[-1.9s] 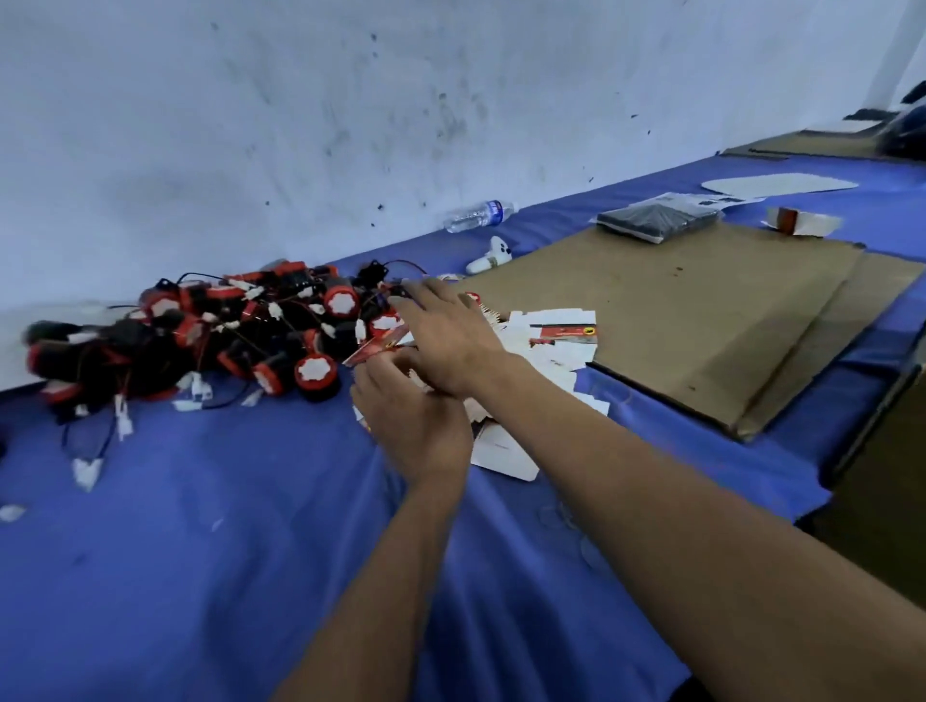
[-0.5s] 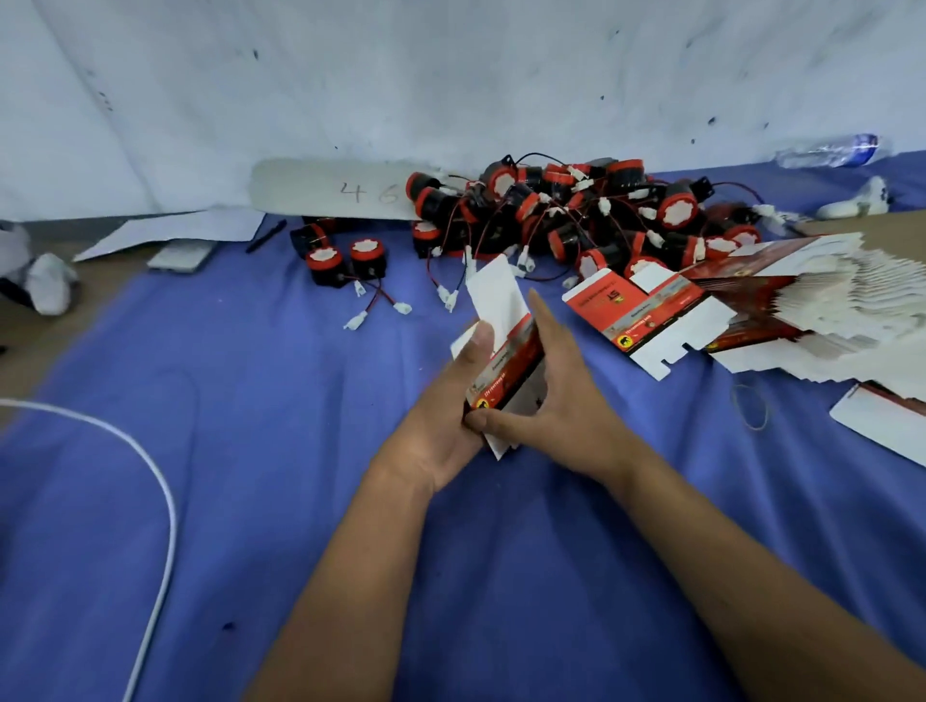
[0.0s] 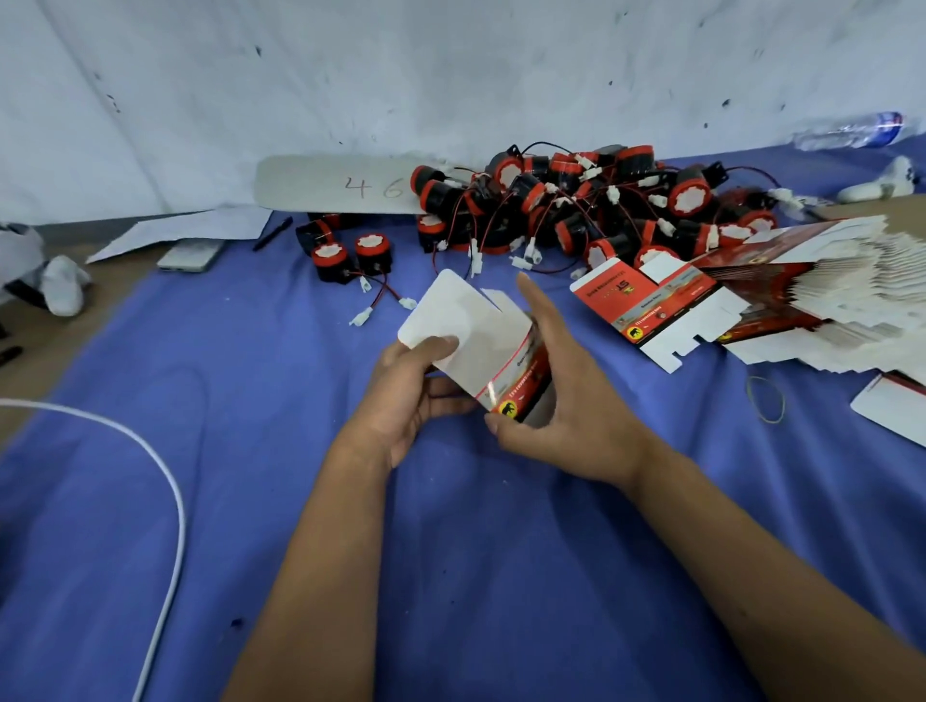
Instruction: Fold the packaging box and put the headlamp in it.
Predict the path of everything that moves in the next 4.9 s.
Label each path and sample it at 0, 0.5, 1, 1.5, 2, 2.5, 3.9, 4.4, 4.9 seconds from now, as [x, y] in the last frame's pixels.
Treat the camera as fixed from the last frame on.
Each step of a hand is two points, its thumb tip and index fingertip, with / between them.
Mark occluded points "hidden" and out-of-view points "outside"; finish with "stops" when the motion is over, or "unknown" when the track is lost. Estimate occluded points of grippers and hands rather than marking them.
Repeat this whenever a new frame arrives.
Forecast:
red and white packaging box: [492, 355] [533, 343] [496, 337] [505, 351] [515, 358] [523, 368] [507, 349] [513, 343] [497, 350]
left hand: [452, 335]/[468, 334] [548, 392]/[486, 276] [487, 349]/[472, 289] [487, 368]/[499, 302] [531, 381]/[505, 306] [535, 377]/[526, 311] [507, 336]/[490, 297] [499, 320]/[498, 281] [479, 305]/[487, 310]
right hand: [492, 409]/[521, 284] [560, 325]/[508, 329] [491, 371]/[515, 294] [500, 366]/[514, 307] [537, 339]/[532, 307] [554, 322]/[528, 327] [521, 348]/[526, 297] [524, 348]/[529, 293] [488, 398]/[506, 300]

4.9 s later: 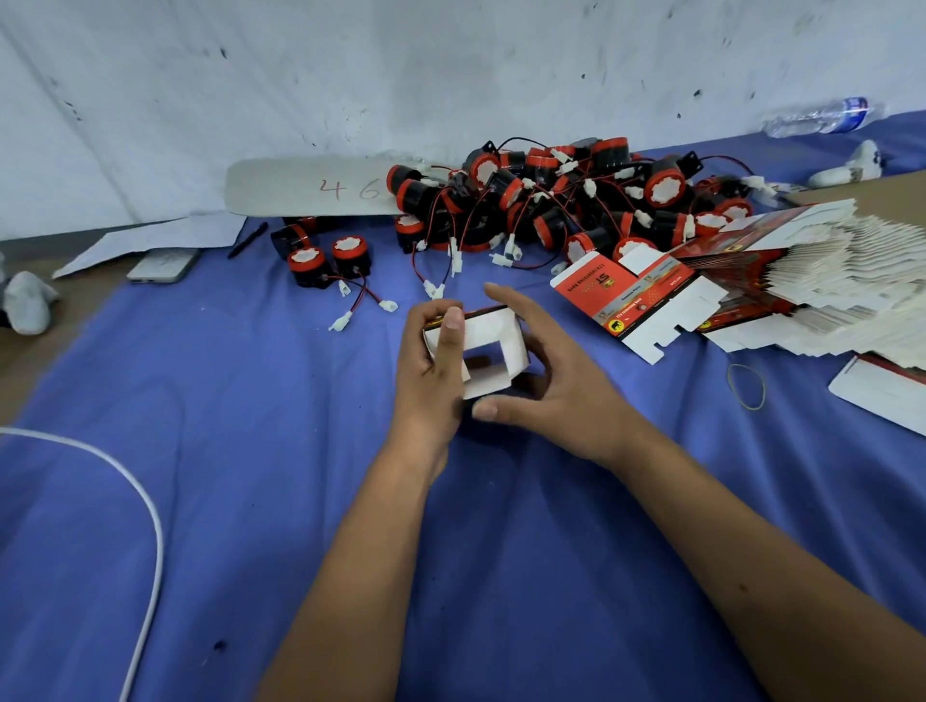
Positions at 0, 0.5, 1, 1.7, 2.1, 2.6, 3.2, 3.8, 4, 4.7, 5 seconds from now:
red and white packaging box: [477, 350] [502, 337] [511, 345] [527, 350] [511, 343] [507, 322] [519, 334] [492, 322] [498, 317] [527, 303] [516, 342]
left hand: [457, 306]/[466, 310] [473, 316]/[486, 294] [500, 324]/[483, 288] [493, 334]/[498, 291] [483, 330]/[480, 303] [476, 321]/[473, 295] [491, 327]/[490, 293] [459, 322]/[455, 298] [467, 324]/[465, 299] [500, 327]/[496, 301] [485, 337]/[485, 333]
right hand: [470, 400]/[484, 299] [509, 328]/[517, 284] [521, 336]/[515, 301] [520, 331]/[524, 310] [532, 320]/[520, 291] [532, 312]/[529, 273] [530, 333]/[567, 325] [546, 369]/[499, 312] [515, 342]/[507, 313] [534, 323]/[540, 291] [509, 354]/[521, 302]

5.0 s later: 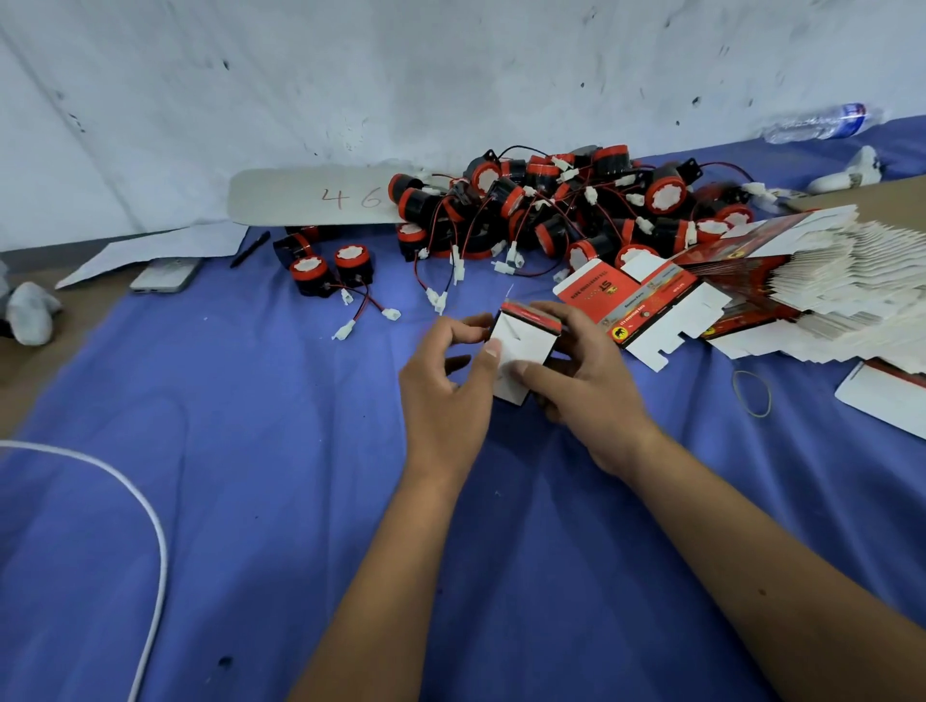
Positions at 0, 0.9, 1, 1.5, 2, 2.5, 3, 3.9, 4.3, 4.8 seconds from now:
red and white packaging box: [521, 350] [525, 339] [521, 333] [508, 360] [545, 310] [493, 340] [480, 362] [426, 357] [474, 398] [474, 364]
red and white packaging box: [641, 307] [641, 307] [641, 307] [641, 307] [641, 307] [646, 301] [625, 362] stops
red and black headlamp: [584, 253] [584, 253] [584, 253] [584, 253] [583, 254] [581, 254] [599, 285] [518, 382] [426, 325] [481, 356]
left hand: [489, 345]/[490, 341] [473, 333]/[494, 346] [473, 323]/[488, 370] [469, 348]/[479, 348] [590, 376]/[504, 300] [496, 368]/[453, 317] [439, 347]/[452, 355] [374, 336]/[390, 370] [446, 353]/[464, 346] [446, 324]/[463, 358]
right hand: [514, 363]/[525, 311] [518, 351]/[539, 304] [512, 366]/[532, 300] [538, 359]/[515, 306] [556, 262]/[543, 263] [575, 260]/[580, 229] [579, 298]/[594, 263] [516, 411]/[500, 360] [407, 358]/[427, 308] [468, 368]/[488, 334]

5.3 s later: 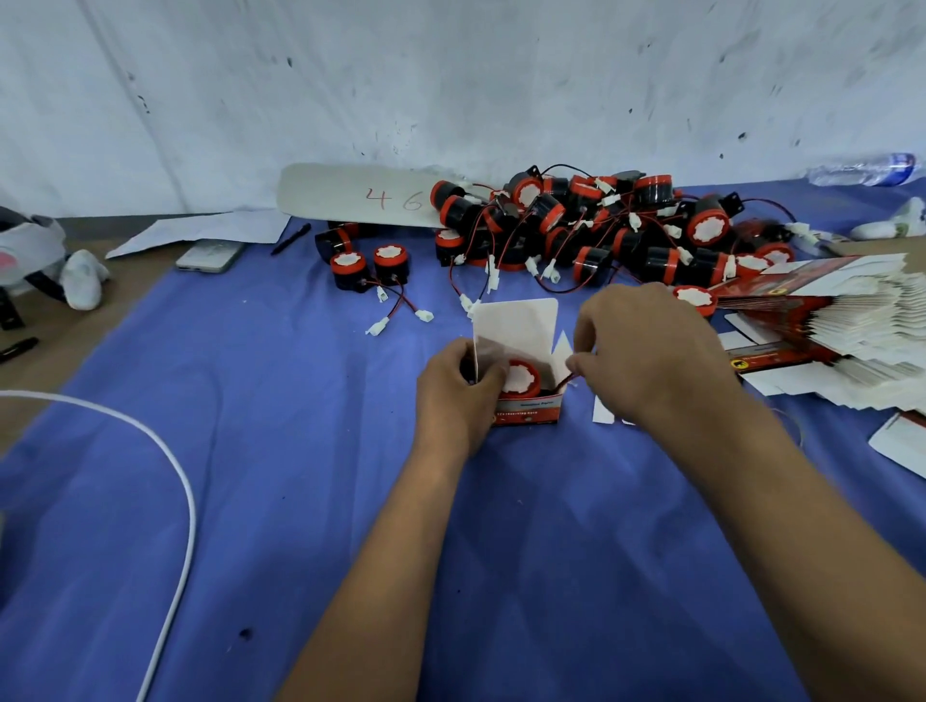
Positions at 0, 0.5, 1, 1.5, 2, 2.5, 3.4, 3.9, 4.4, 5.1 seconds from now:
red and white packaging box: [521, 376] [508, 371] [520, 376] [509, 371] [512, 367] [510, 373] [520, 362] [519, 363] [523, 368] [534, 396]
left hand: [496, 363]/[492, 369] [486, 342]/[501, 372] [501, 365]/[507, 363] [504, 361]/[498, 380] [494, 375]/[486, 387] [495, 370]/[493, 380] [515, 396]/[520, 361] [511, 403]/[520, 368] [503, 337]/[523, 366] [515, 379]/[521, 371]
right hand: [580, 354]/[587, 350] [516, 360]/[528, 365] [544, 361]/[549, 364] [529, 348]/[516, 349] [510, 358]/[502, 365] [491, 354]/[487, 358] [498, 370]/[499, 376] [517, 375]/[501, 390] [502, 386]/[529, 413] [536, 390]/[529, 360]

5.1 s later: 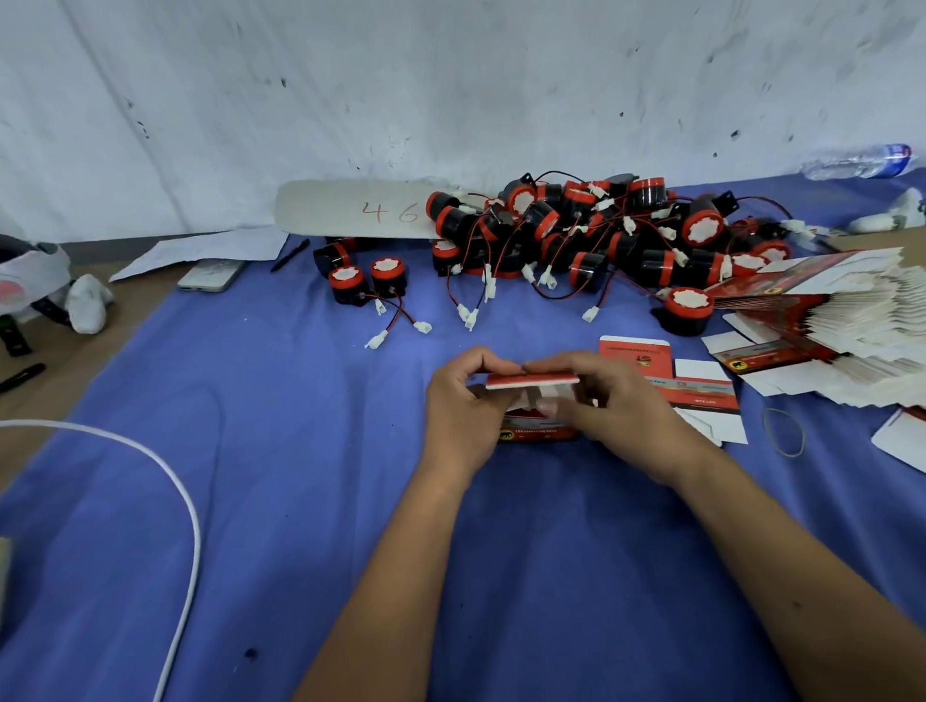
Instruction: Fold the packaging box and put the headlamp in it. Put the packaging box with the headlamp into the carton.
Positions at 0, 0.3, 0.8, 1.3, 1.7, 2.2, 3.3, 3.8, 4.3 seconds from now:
red and white packaging box: [532, 405] [535, 415] [537, 411] [539, 408] [539, 405] [525, 385] [540, 386] outside hidden
left hand: [513, 388]/[519, 380] [477, 400]/[515, 394] [535, 435]/[522, 371] [526, 447]/[520, 368] [533, 431]/[519, 368] [497, 397]/[496, 369] [529, 410]/[525, 375] outside unknown
right hand: [534, 399]/[526, 369] [537, 406]/[529, 384] [528, 429]/[524, 383] [532, 402]/[522, 377] [533, 403]/[520, 380] [551, 400]/[544, 389] [563, 416]/[553, 393] outside unknown

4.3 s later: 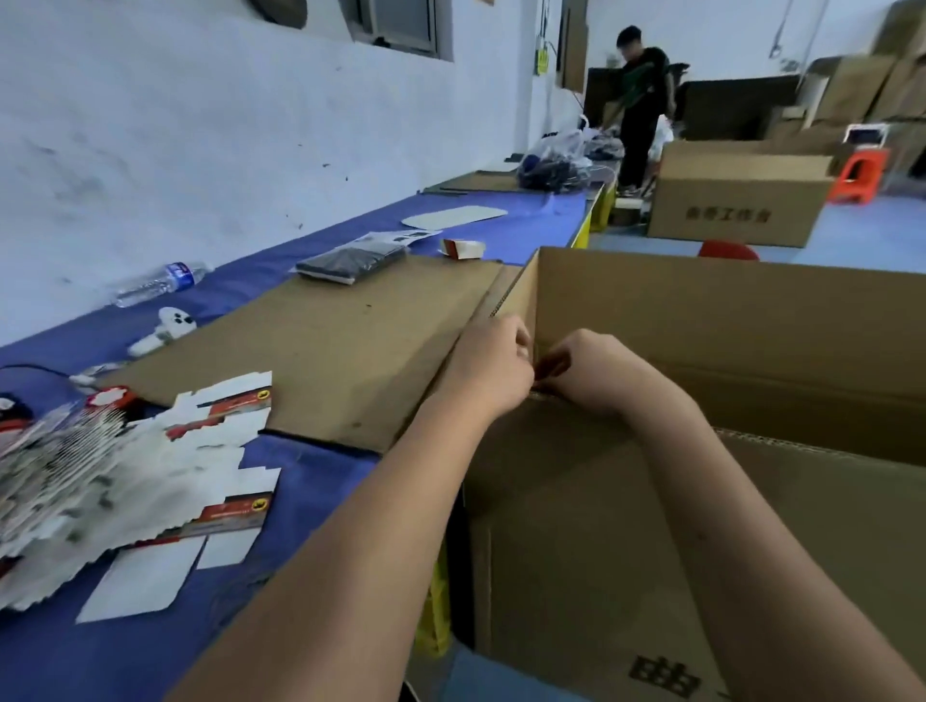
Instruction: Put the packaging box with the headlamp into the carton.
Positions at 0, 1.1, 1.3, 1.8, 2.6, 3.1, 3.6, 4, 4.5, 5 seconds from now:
left hand: [522, 345]/[531, 340] outside outside outside outside outside unknown
right hand: [543, 383]/[536, 377] outside outside outside outside unknown

